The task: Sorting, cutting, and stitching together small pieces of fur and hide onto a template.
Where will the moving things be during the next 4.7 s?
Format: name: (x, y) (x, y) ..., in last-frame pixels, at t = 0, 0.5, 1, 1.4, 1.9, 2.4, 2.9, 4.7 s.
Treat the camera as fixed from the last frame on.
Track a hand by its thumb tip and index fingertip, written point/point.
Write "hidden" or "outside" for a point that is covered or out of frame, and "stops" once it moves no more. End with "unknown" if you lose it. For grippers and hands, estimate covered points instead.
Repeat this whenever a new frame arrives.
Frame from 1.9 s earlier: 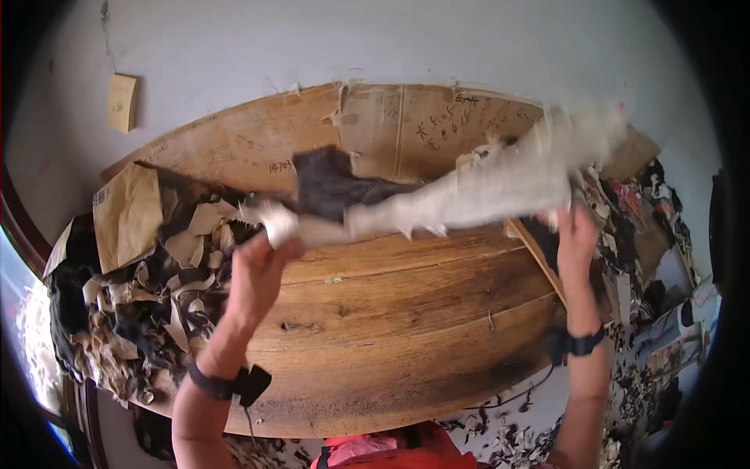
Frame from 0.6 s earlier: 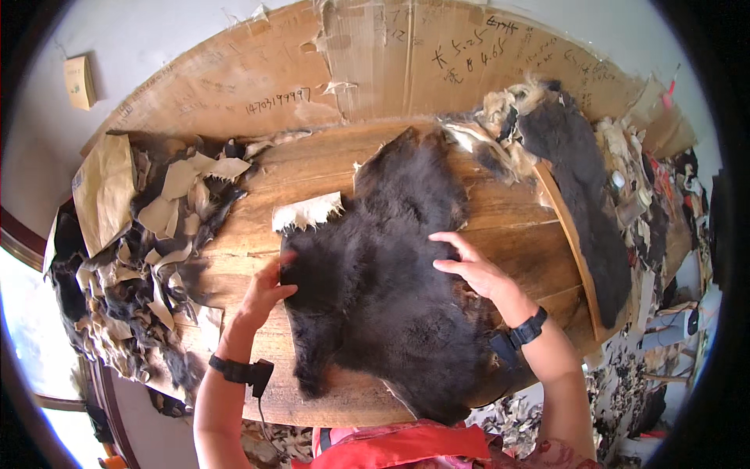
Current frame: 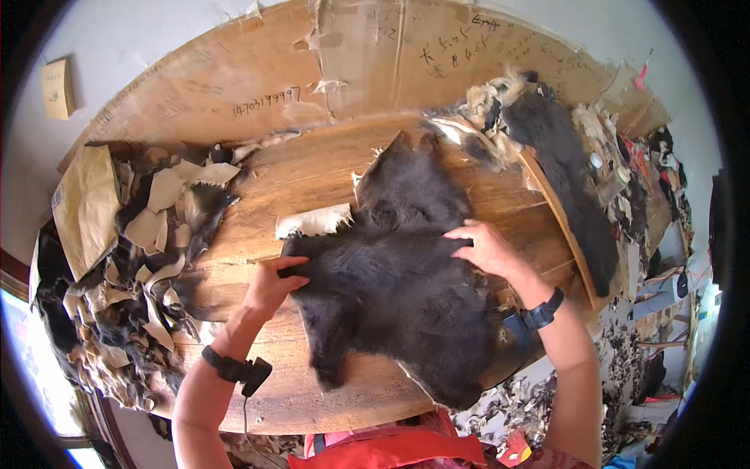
dark brown fur pelt: (396, 276) (392, 187) (391, 240) (397, 236) (408, 237) (396, 244) (394, 294) (439, 220)
large tan pelt with black center: hidden hidden hidden hidden (545, 137) (531, 112) (348, 196) (121, 288)
left hand: (305, 283)/(305, 263) (276, 250)/(287, 235) (352, 284)/(354, 254) (374, 299)/(352, 259) (363, 314)/(339, 275) (362, 310)/(344, 275) (367, 328)/(361, 300) unknown
right hand: (455, 255)/(447, 236) (496, 216)/(490, 209) (373, 288)/(370, 256) (393, 287)/(395, 252) (523, 140)/(519, 145) (551, 94)/(546, 96) (399, 251)/(381, 264) (289, 301)/(266, 293)

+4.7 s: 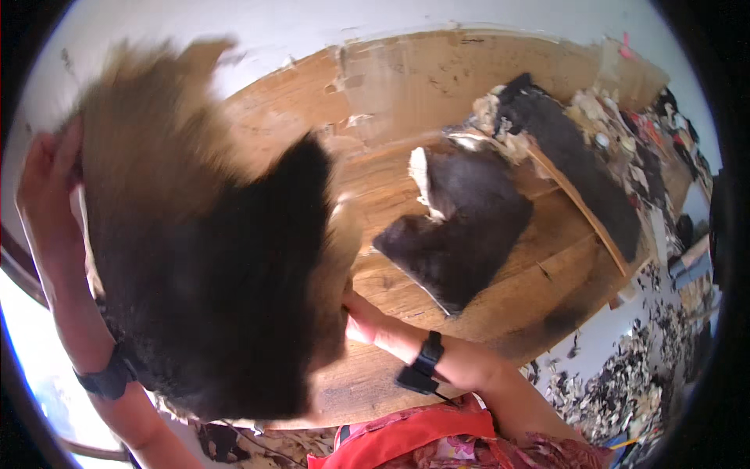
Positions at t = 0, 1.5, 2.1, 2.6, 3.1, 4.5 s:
large tan pelt with black center: (211, 252) (409, 325) (396, 329) (400, 300) (417, 281) (417, 281)
pale paper template: (84, 296) (84, 296) (84, 296) (84, 296) (84, 296) (73, 283)
left hand: (69, 134)/(65, 142) (353, 261)/(350, 257) (333, 269)/(328, 253) (321, 273)/(320, 266) (132, 307)/(129, 300) (89, 281)/(80, 277)
right hand: (340, 289)/(319, 286) (473, 306)/(481, 302) (486, 295)/(493, 294) (465, 290)/(469, 283) (424, 310)/(441, 290) (353, 369)/(366, 357)

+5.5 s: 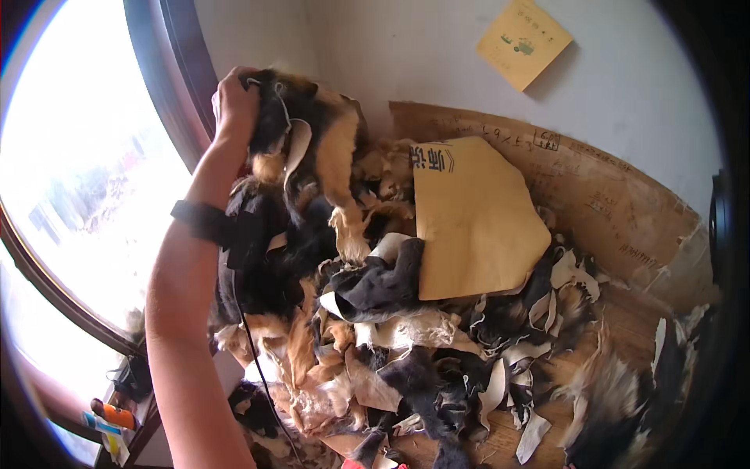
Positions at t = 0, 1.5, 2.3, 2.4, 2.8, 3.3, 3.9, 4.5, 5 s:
large tan pelt with black center: (609, 422) (609, 422) (609, 422) (609, 422) (609, 422) (609, 422) (609, 422) (587, 435) (576, 439)
black and orange-tan fur piece: (302, 141) (634, 422) (591, 454) (592, 454) (592, 451) (587, 452) (577, 452) hidden hidden
left hand: (251, 85)/(252, 69) (620, 438)/(646, 420) (593, 432)/(592, 433) (595, 422)/(584, 428) (578, 438)/(577, 431) (578, 435)/(585, 425) (558, 457)/(561, 453) (405, 203)/(396, 170) (573, 403)/(580, 390)
right hand: outside/(566, 465) (614, 451)/(620, 428) outside outside (606, 455)/(612, 454) outside outside outside unknown

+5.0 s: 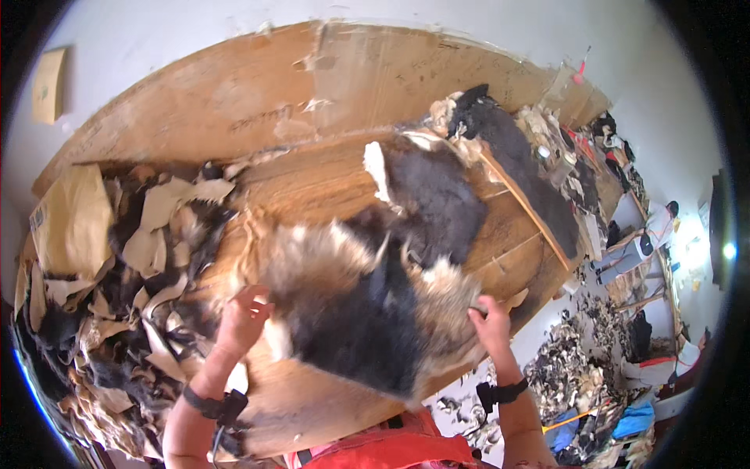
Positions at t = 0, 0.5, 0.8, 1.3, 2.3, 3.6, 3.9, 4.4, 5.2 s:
dark brown fur pelt: (424, 202) (423, 200) (421, 198) (215, 202) hidden hidden hidden hidden hidden
large tan pelt with black center: (363, 317) (425, 299) (421, 294) (414, 255) (461, 283) (491, 380) (552, 425) (551, 468) outside
left hand: (265, 307)/(263, 290) (402, 221)/(380, 192) (394, 197)/(386, 175) (179, 184)/(168, 162) (418, 249)/(422, 232) unknown
right hand: (473, 309)/(486, 295) (452, 282)/(457, 279) (441, 278)/(447, 272) (482, 206)/(483, 205) (478, 335)/(483, 334) (467, 398)/(473, 380) (515, 438)/(528, 418) outside/(501, 468) outside

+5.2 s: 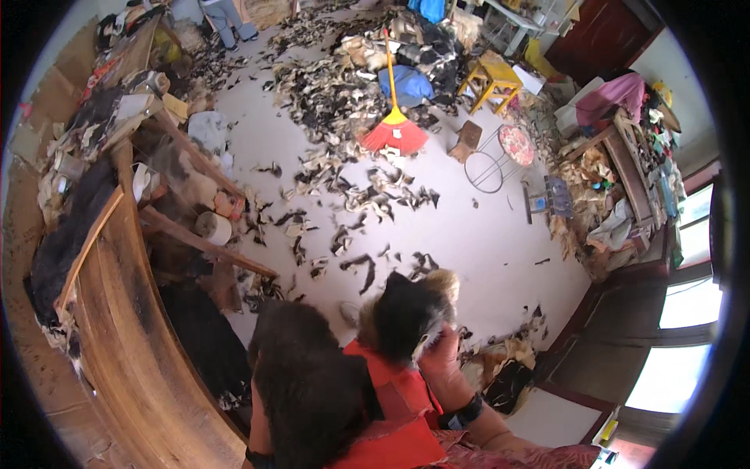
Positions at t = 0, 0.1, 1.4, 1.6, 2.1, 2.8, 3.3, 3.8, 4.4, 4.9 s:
large tan pelt with black center: (408, 314) (406, 310) (371, 294) (323, 289) (102, 396) (134, 389) (155, 398) (175, 403) stops
right hand: (437, 320)/(423, 308) (433, 315)/(421, 305) (363, 297)/(365, 278) (309, 292)/(317, 273) (126, 427)/(126, 413) (155, 340)/(137, 343) (198, 344)/(195, 344) (142, 428)/(126, 428) (130, 436)/(129, 434) (146, 425)/(138, 435)

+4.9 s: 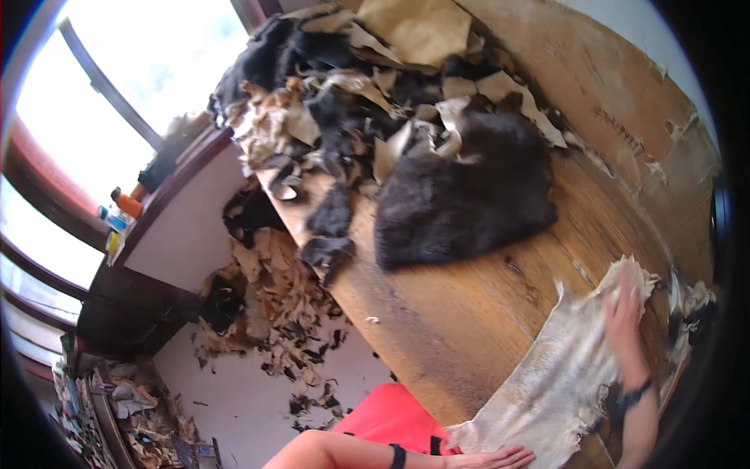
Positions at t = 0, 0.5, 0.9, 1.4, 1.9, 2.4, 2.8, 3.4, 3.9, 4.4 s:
dark brown fur pelt: (466, 193) (466, 193) (466, 193) (466, 193) (466, 193) (466, 193) (466, 193) (466, 193) (466, 193) (484, 179)
large tan pelt with black center: (562, 375) (563, 373) (567, 381) (564, 385) (562, 394) (558, 387) (561, 369) (632, 340) (651, 337) (633, 331)
left hand: outside/(517, 463) (476, 463)/(509, 459) (490, 456)/(519, 450) (511, 467)/(532, 459) outside outside (536, 341)/(551, 301) (666, 267)/(665, 252) (604, 326)/(613, 326) (484, 245)/(492, 214)
right hand: (609, 296)/(621, 269) (570, 370)/(592, 339) (559, 391)/(584, 360) (568, 384)/(589, 354) (568, 386)/(590, 355) (553, 383)/(579, 356) (616, 333)/(636, 314) unknown

